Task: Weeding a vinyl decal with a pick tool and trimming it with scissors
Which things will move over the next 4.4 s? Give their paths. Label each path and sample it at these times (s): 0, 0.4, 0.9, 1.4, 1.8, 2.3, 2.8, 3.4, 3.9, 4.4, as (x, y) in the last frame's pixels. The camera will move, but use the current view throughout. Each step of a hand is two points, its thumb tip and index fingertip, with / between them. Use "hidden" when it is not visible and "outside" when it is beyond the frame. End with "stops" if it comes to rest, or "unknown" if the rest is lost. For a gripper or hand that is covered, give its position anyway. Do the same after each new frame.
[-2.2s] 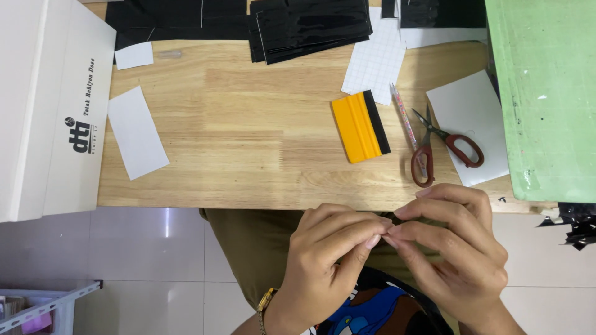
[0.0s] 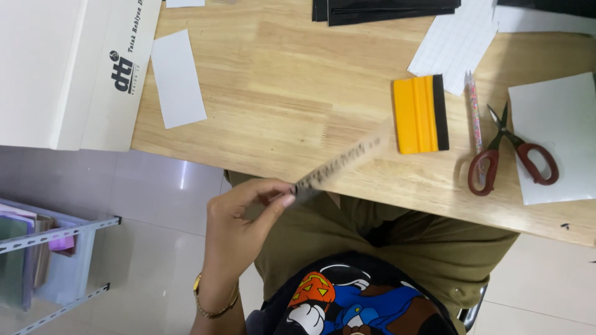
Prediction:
clear film decal with black lettering: (337, 163) (338, 150) (326, 146) (319, 142) (352, 160) (346, 140) (344, 138) (348, 138) stops
multicolored pen-style weeding pick: (475, 126) (475, 126) (482, 117) (498, 120) (434, 181) (379, 182) (379, 185) (373, 177) (381, 182) (379, 181)
left hand: (290, 197)/(290, 192) (320, 196)/(306, 173) (289, 151)/(297, 138) (300, 139)/(293, 116) (347, 153)/(343, 140) (344, 142)/(341, 134) (342, 140)/(341, 132) (344, 141)/(344, 133) stops
right hand: outside/(573, 288) (476, 184)/(481, 173) (479, 138)/(478, 114) (451, 136)/(484, 135) (423, 182)/(430, 157) (371, 182)/(380, 179) (373, 186)/(380, 184) (367, 180)/(375, 173) (375, 179)/(384, 185) (371, 179)/(380, 182)

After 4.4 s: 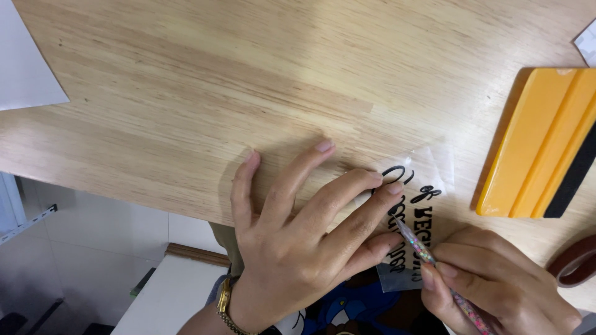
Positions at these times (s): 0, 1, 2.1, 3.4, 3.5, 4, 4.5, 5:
clear film decal with black lettering: (414, 218) (416, 219) (417, 221) (425, 227) (428, 224) (422, 220) (422, 221) (429, 222)
multicolored pen-style weeding pick: (441, 278) (448, 285) (456, 291) (513, 300) (523, 304) outside (547, 314) outside
left hand: (408, 229)/(396, 187) (404, 204)/(407, 213) (410, 223)/(393, 217) (407, 232)/(421, 195) (412, 244)/(418, 196) (411, 229)/(409, 185) (417, 219)/(407, 176) (414, 232)/(406, 175)
right hand: (422, 264)/(437, 270) (422, 264)/(431, 270) (417, 270)/(442, 275) (486, 310)/(494, 299) (492, 315)/(507, 303) outside (522, 328)/(517, 329) outside

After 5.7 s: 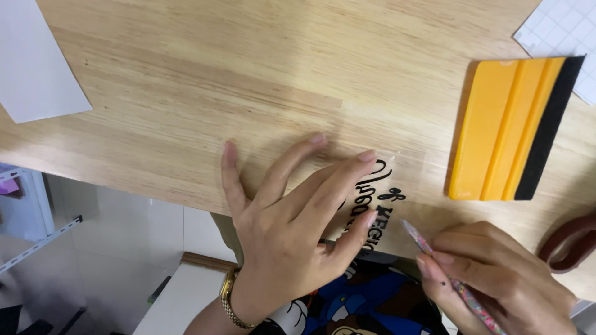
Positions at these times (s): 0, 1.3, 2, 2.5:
multicolored pen-style weeding pick: (453, 279) (422, 269) (418, 270) (432, 272)
left hand: (373, 197)/(371, 161) (385, 200)/(385, 176) stops
right hand: (422, 260)/(436, 254) (400, 248)/(422, 252) (392, 249)/(415, 255) (405, 255)/(429, 256)

